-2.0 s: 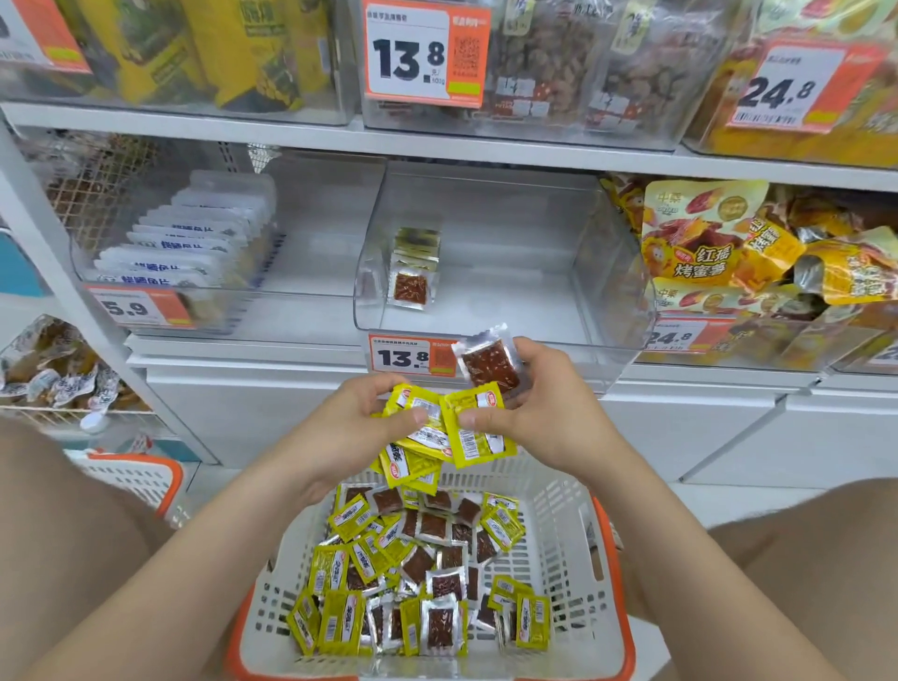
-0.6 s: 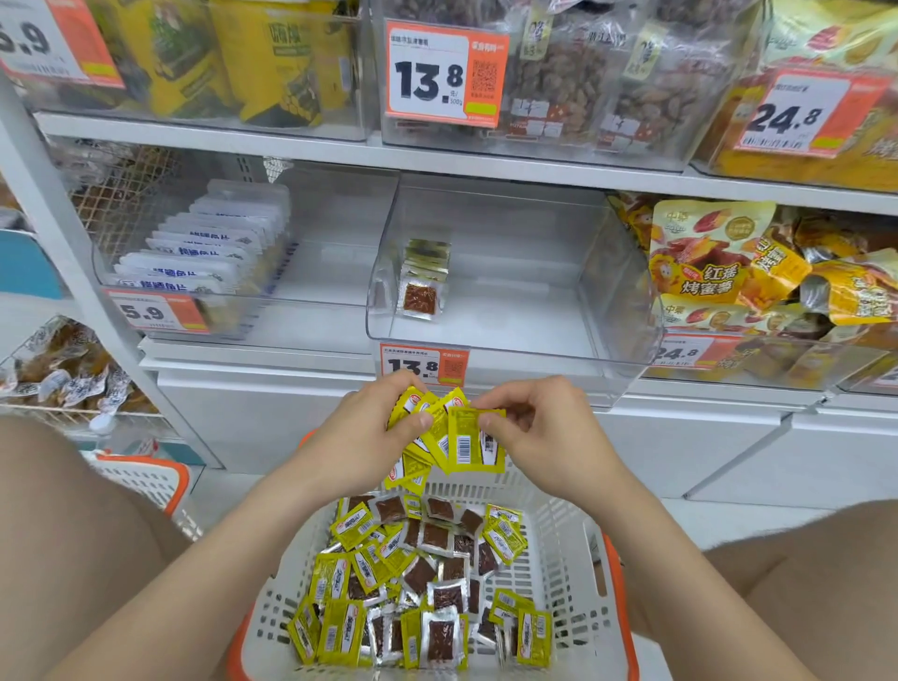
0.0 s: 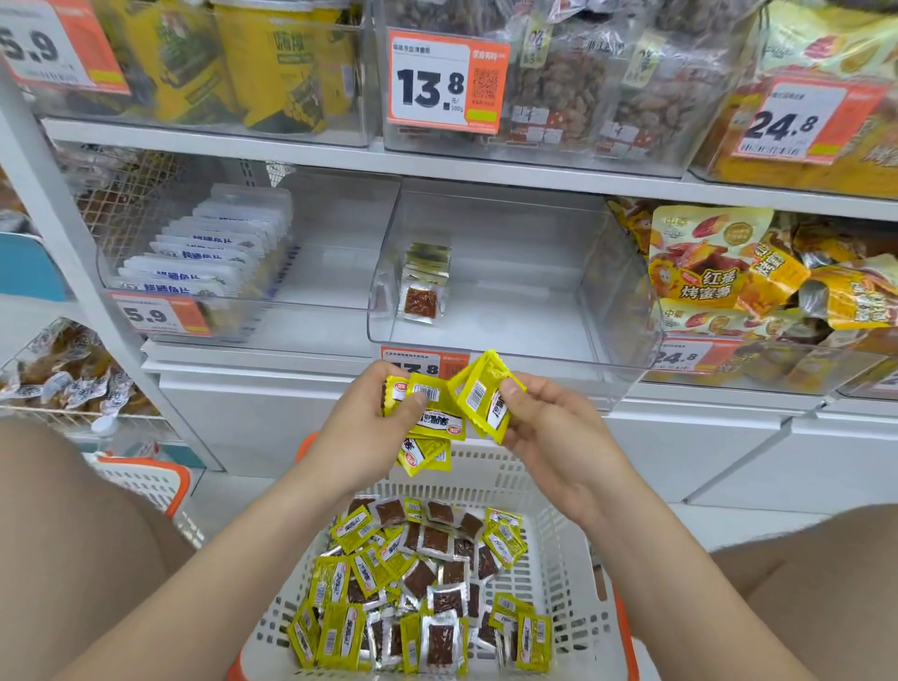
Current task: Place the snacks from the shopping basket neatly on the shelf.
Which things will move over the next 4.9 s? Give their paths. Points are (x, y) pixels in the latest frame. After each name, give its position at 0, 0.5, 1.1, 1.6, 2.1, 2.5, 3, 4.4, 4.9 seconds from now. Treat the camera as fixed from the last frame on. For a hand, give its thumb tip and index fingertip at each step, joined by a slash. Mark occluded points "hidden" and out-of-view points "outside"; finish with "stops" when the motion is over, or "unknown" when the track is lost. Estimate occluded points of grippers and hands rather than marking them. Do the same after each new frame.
bunch of small yellow snack packets: (446, 411) (475, 403) (447, 445) (450, 403) (474, 419) (447, 413) (427, 382) (414, 398) (447, 420)
left hand: (425, 388)/(421, 390) (472, 437)/(462, 386) (434, 435)/(446, 409) (413, 385)/(411, 371) (458, 382)/(475, 371) (444, 403)/(440, 380) (417, 374)/(404, 344) (444, 347)/(432, 349) (487, 458)/(503, 410)
right hand: (501, 391)/(492, 385) (506, 400)/(479, 408) (485, 432)/(452, 374) (512, 385)/(498, 371) (493, 413)/(477, 410) (485, 412)/(465, 413) (469, 404)/(480, 365) (393, 461)/(395, 361) (407, 484)/(416, 347)

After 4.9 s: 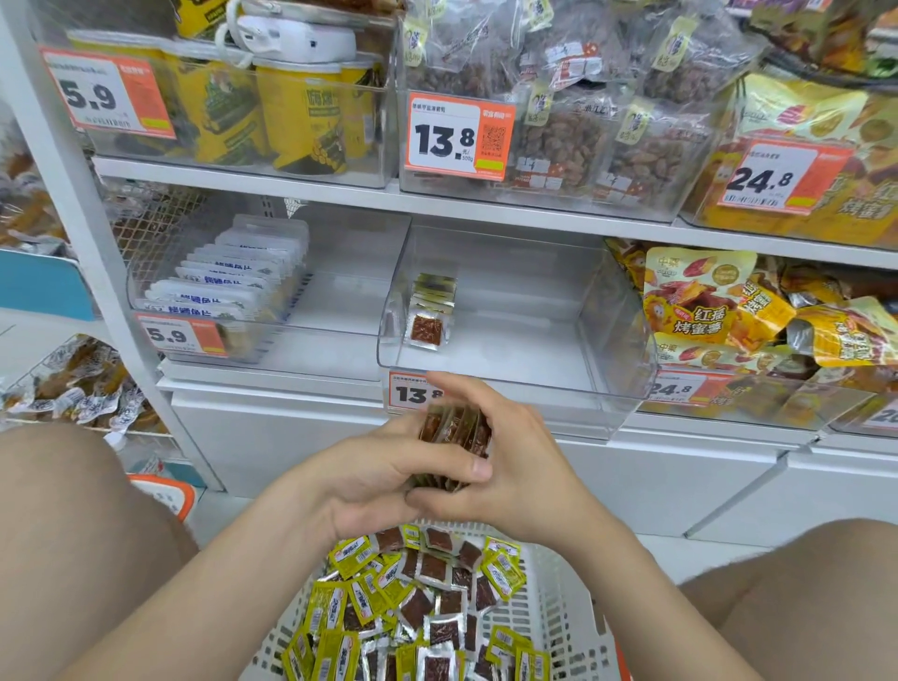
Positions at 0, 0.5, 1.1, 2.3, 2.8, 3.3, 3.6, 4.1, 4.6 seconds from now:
bunch of small yellow snack packets: (452, 442) (439, 398) (430, 334) stops
left hand: (490, 479)/(505, 435) (472, 425)/(475, 406) (398, 321)/(384, 298) (395, 317)/(387, 304) stops
right hand: (413, 502)/(425, 373) (444, 417)/(423, 350) (425, 346)/(431, 324) (414, 338)/(440, 292) (429, 337)/(449, 306) (423, 343)/(449, 319) (422, 341)/(433, 303) (418, 339)/(441, 284) (419, 345)/(438, 287)

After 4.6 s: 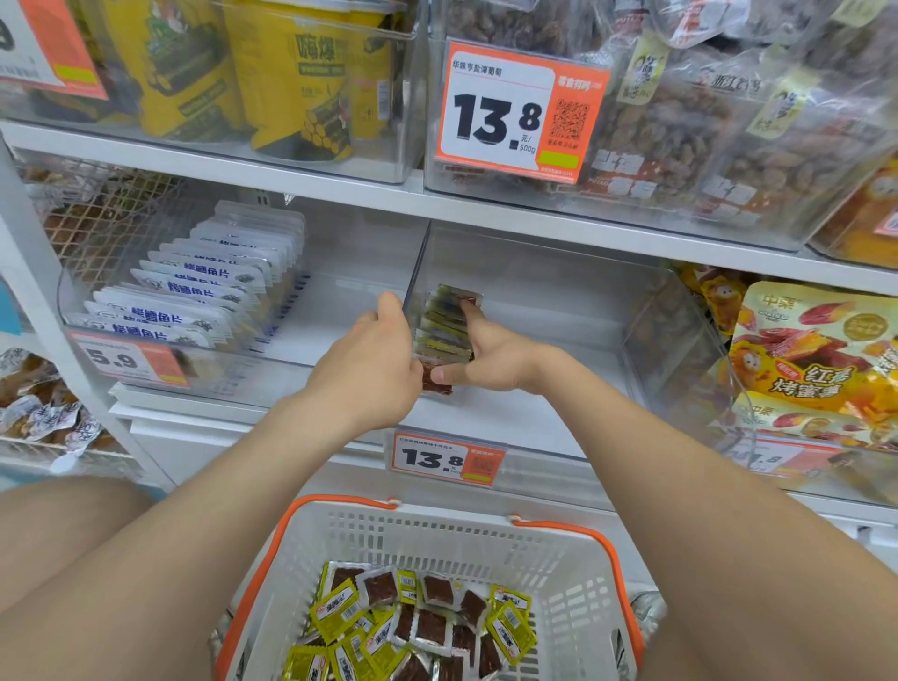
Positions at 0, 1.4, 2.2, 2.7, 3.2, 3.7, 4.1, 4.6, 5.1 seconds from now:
bunch of small yellow snack packets: hidden hidden hidden hidden hidden hidden hidden outside (462, 632)
left hand: (404, 354)/(396, 340) (401, 351)/(395, 341) (391, 379)/(378, 364) (399, 517)/(352, 527) (399, 622)/(398, 639) outside outside outside (438, 638)/(431, 608)
right hand: (434, 378)/(460, 304) (434, 369)/(445, 349) (436, 371)/(464, 365) (464, 371)/(483, 369) (503, 643)/(491, 651) outside/(518, 679) outside outside (488, 626)/(482, 618)

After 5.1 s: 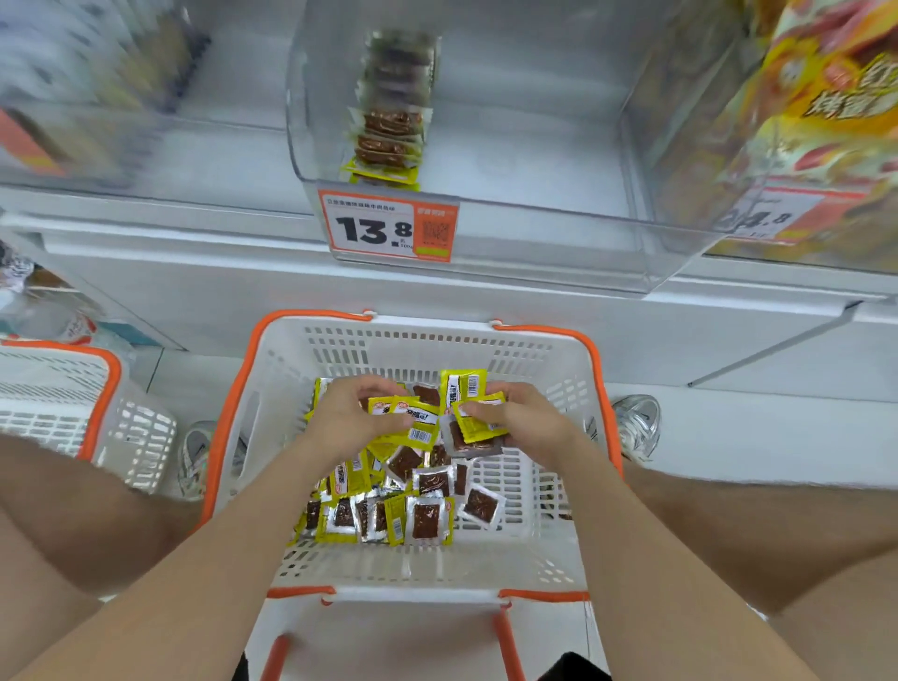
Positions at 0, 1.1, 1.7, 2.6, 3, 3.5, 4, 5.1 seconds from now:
bunch of small yellow snack packets: (438, 417) (434, 339) (435, 322) (416, 313) (434, 311) (453, 304) (445, 290) (411, 255)
left hand: (415, 423)/(407, 400) (387, 304)/(403, 282) (442, 331)/(448, 255) (417, 315)/(412, 264) (421, 310)/(417, 252) (416, 284)/(426, 248) (434, 289)/(433, 240) (391, 178)/(463, 209)
right hand: (462, 411)/(457, 406) (423, 350)/(473, 306) (431, 308)/(490, 308) (460, 324)/(454, 275) (469, 307)/(491, 268) (501, 303)/(522, 241) (476, 276)/(530, 299) (392, 383)/(461, 206)

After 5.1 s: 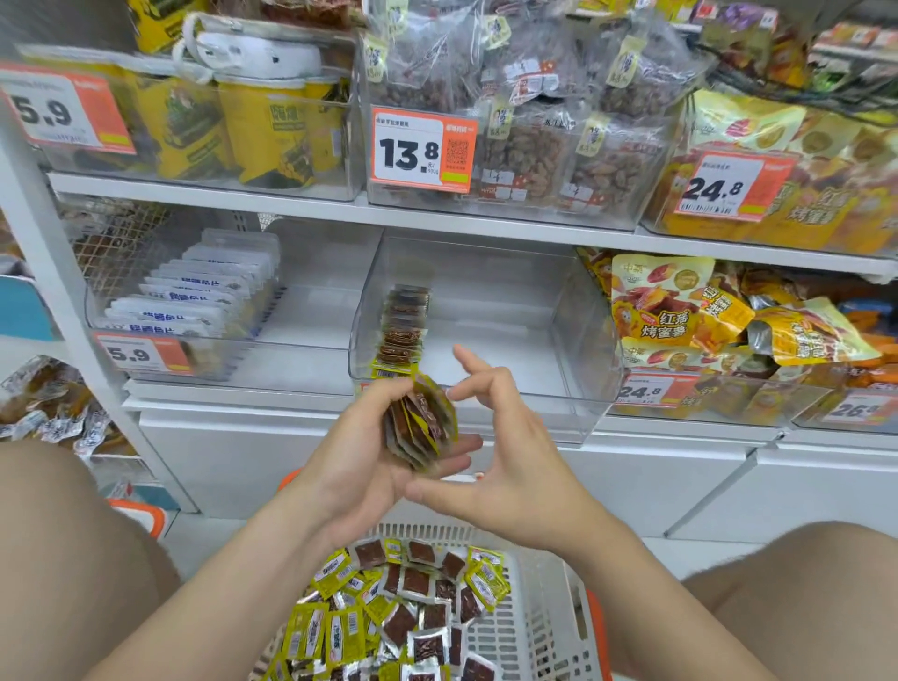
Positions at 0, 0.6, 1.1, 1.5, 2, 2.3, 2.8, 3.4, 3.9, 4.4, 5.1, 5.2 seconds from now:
bunch of small yellow snack packets: (398, 350) (404, 360) (407, 366) (408, 378) (408, 350) (407, 333) stops
bunch of small yellow snack packets: (420, 421) (403, 404) (462, 361) (454, 380) (414, 372) (404, 360) stops
left hand: (411, 383)/(447, 395) (448, 361)/(437, 373) (398, 377)/(414, 355) (393, 373)/(416, 334) (396, 314)/(414, 315) (377, 308)/(403, 276) (367, 328)/(376, 274) (354, 331)/(361, 303) stops
right hand: (411, 490)/(446, 398) (426, 414)/(402, 320) (469, 353)/(461, 334) (464, 373)/(452, 355) (407, 373)/(431, 342) (386, 373)/(404, 361) (384, 372)/(412, 353) (378, 347)/(415, 300) (388, 349)/(415, 305) (391, 366)/(411, 323) (388, 360)/(408, 350) (388, 359)/(408, 349)

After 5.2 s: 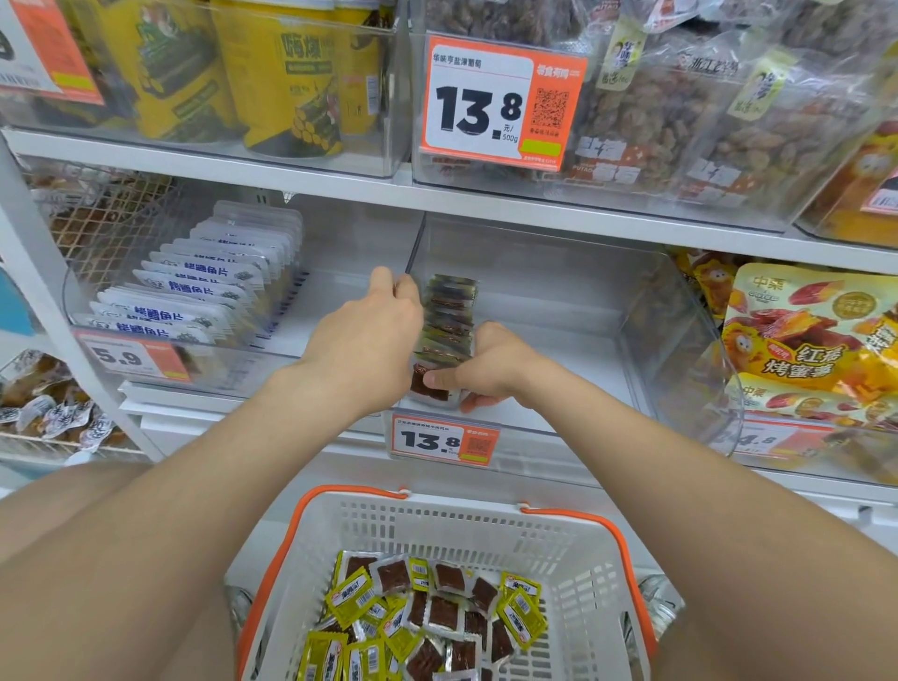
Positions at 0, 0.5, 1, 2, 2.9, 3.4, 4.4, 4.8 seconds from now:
bunch of small yellow snack packets: hidden hidden hidden outside (443, 590) (449, 554) (414, 558) (409, 560)
left hand: (388, 345)/(395, 303) (419, 347)/(422, 328) (389, 588)/(389, 595) outside/(376, 634) (436, 602)/(438, 582) (409, 541)/(400, 557) (400, 512)/(418, 554) (430, 530)/(435, 555)
right hand: (425, 379)/(450, 365) (430, 388)/(449, 377) (474, 607)/(453, 610) outside (456, 587)/(455, 584) (502, 546)/(508, 513) (483, 573)/(474, 602) (479, 568)/(467, 527)

